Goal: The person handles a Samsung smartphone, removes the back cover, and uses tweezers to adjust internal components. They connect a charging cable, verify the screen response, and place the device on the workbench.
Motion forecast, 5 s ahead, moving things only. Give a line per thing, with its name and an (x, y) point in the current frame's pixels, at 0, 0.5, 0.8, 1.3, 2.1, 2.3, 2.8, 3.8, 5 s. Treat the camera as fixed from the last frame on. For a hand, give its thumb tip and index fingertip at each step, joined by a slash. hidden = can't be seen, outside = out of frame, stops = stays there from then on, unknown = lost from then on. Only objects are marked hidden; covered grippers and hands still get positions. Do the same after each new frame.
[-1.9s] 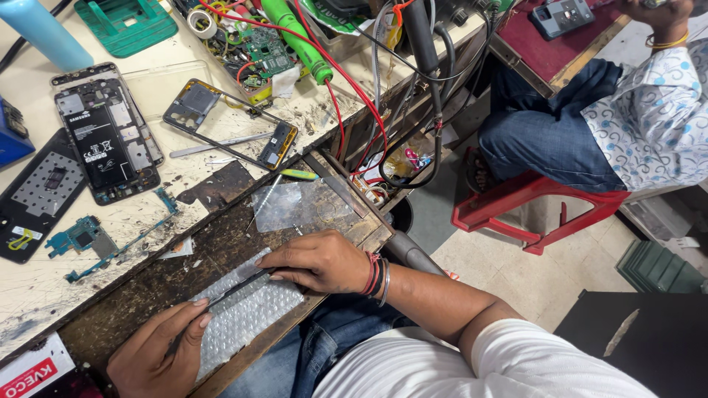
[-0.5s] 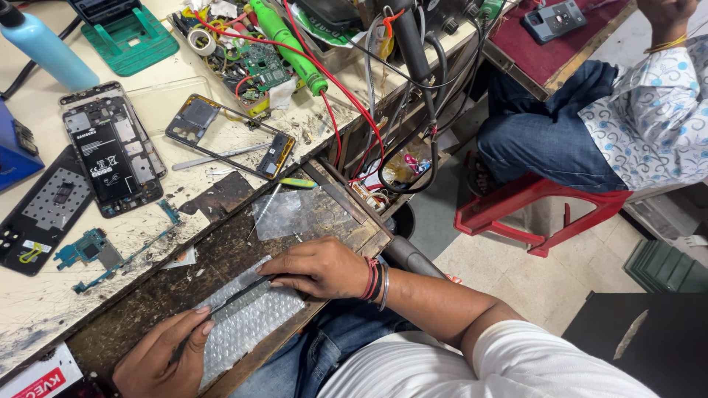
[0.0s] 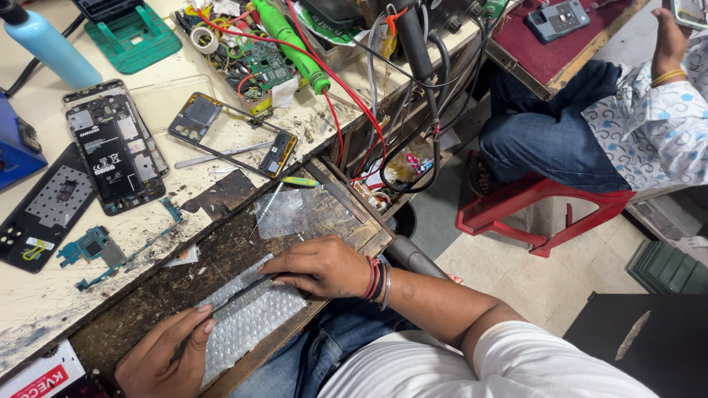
black Samsung smartphone: (230, 300) (230, 299) (230, 299) (229, 300) (229, 298) (231, 298) (242, 297) (263, 275) (264, 276)
left hand: (209, 320)/(204, 311) (208, 322)/(204, 312) (210, 322)/(205, 311) (210, 322)/(203, 313) (208, 320)/(202, 309) (207, 319)/(202, 308) (224, 315)/(217, 304) (245, 296)/(235, 279) (245, 299)/(229, 279)
right hand: (277, 286)/(265, 271) (278, 286)/(265, 272) (278, 287)/(265, 272) (278, 287)/(265, 272) (276, 287)/(264, 272) (276, 287)/(264, 272) (288, 281)/(280, 266) (307, 255)/(300, 239) (297, 262)/(287, 238)

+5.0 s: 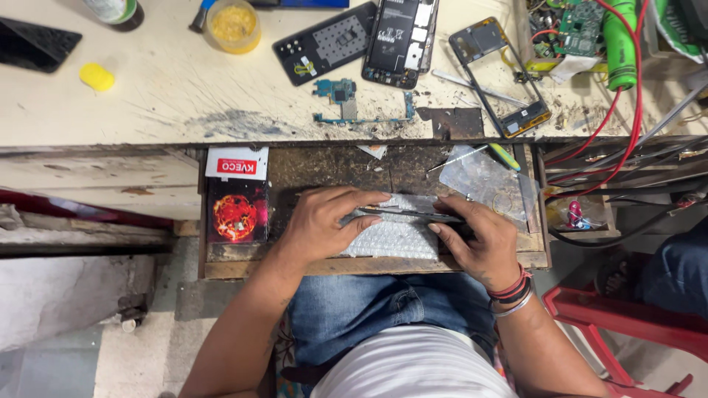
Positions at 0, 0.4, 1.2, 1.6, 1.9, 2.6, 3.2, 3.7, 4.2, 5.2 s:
black Samsung smartphone: (405, 216) (396, 214) (309, 158) (318, 179) (322, 189) (327, 165) (336, 168) (340, 172) (342, 171) (384, 170)
left hand: (381, 222)/(383, 198) (376, 218)/(377, 193) (300, 150)/(278, 123) (295, 171)/(300, 159) (310, 190)/(324, 174) (328, 160)/(322, 156) (351, 158)/(334, 157) (353, 159)/(339, 157) (353, 162)/(340, 157) (402, 159)/(392, 150)
right hand: (434, 225)/(444, 200) (422, 228)/(426, 210) (371, 186)/(374, 167) (369, 210)/(372, 194) (371, 218)/(372, 204) (373, 202)/(375, 184) (377, 202)/(380, 185) (376, 203)/(381, 186) (378, 203)/(382, 186) (401, 201)/(411, 189)

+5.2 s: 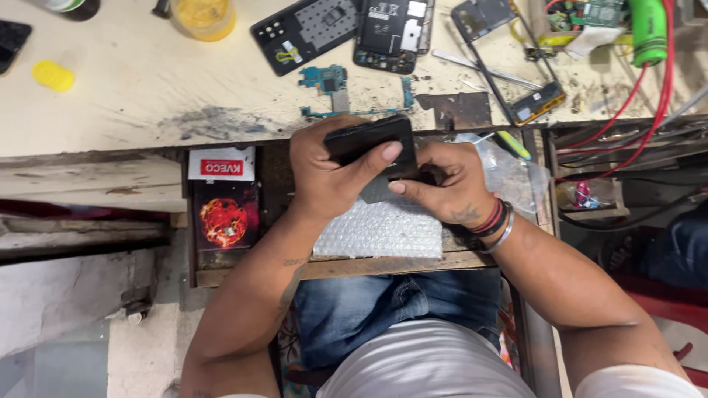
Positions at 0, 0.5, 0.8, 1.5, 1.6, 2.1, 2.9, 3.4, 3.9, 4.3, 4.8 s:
black Samsung smartphone: (376, 156) (371, 151) (369, 152) (373, 147) (376, 144) (385, 145) (360, 134) (377, 136) (375, 136) stops
left hand: (394, 145)/(384, 135) (390, 140)/(381, 129) (384, 143)/(376, 132) (344, 152)/(373, 94) (321, 149)/(379, 91) (324, 144)/(392, 72) (293, 111)/(359, 57) (313, 103)/(383, 61) (310, 103)/(377, 60) (310, 107)/(381, 79) (312, 111)/(400, 115)
right hand: (396, 187)/(406, 174) (394, 184)/(403, 172) (391, 184)/(400, 171) (394, 177)/(400, 166) (396, 175)/(403, 165) (400, 176)/(405, 165) (443, 146)/(421, 143) (457, 126)/(445, 131) (452, 127)/(441, 135) (445, 128)/(436, 138) (453, 136)/(441, 146)

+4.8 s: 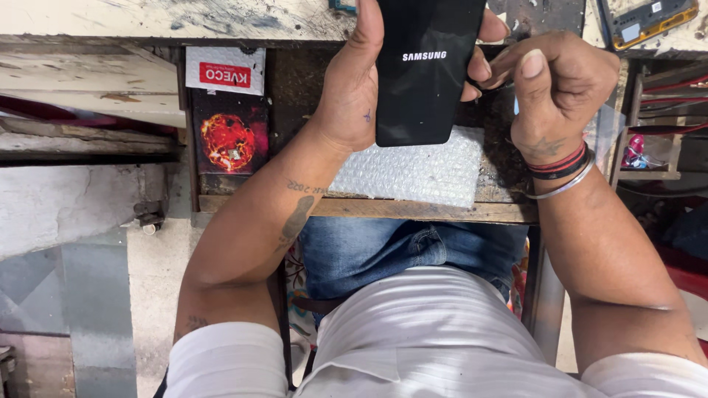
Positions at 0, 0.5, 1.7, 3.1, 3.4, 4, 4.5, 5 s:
black Samsung smartphone: (426, 53) (422, 51) (423, 31) (414, 20) (422, 20) (457, 67) (445, 54) (441, 46)
left hand: (354, 1)/(468, 20) (342, 5)/(464, 21) outside outside outside (418, 7)/outside outside outside
right hand: (534, 57)/(508, 71) (516, 66)/(503, 69) (422, 162)/(415, 120) (455, 146)/(444, 128) (461, 141)/(451, 124) (510, 77)/outside (496, 110)/(485, 60) (449, 130)/(444, 78)

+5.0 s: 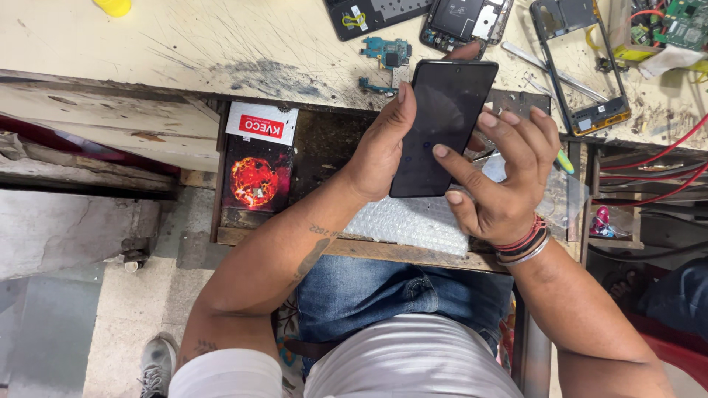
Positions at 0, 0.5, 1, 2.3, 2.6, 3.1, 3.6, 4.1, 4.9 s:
black Samsung smartphone: (440, 128) (427, 111) (417, 102) (414, 102) (413, 101) (414, 102) (416, 114) (427, 125) (412, 155)
left hand: (395, 91)/(463, 61) (366, 76)/(434, 36) (356, 62)/(445, 63) (351, 62)/(442, 57) (350, 62)/(424, 29) (351, 65)/(421, 29) (383, 82)/(438, 57) (417, 101)/(442, 104) (393, 145)/(407, 132)
right hand: (445, 192)/(440, 151) (409, 212)/(402, 190) (441, 191)/(433, 171) (441, 204)/(431, 183) (453, 180)/(441, 148) (455, 186)/(450, 157) (442, 164)/(444, 148) (456, 164)/(459, 150) (434, 181)/(456, 155)

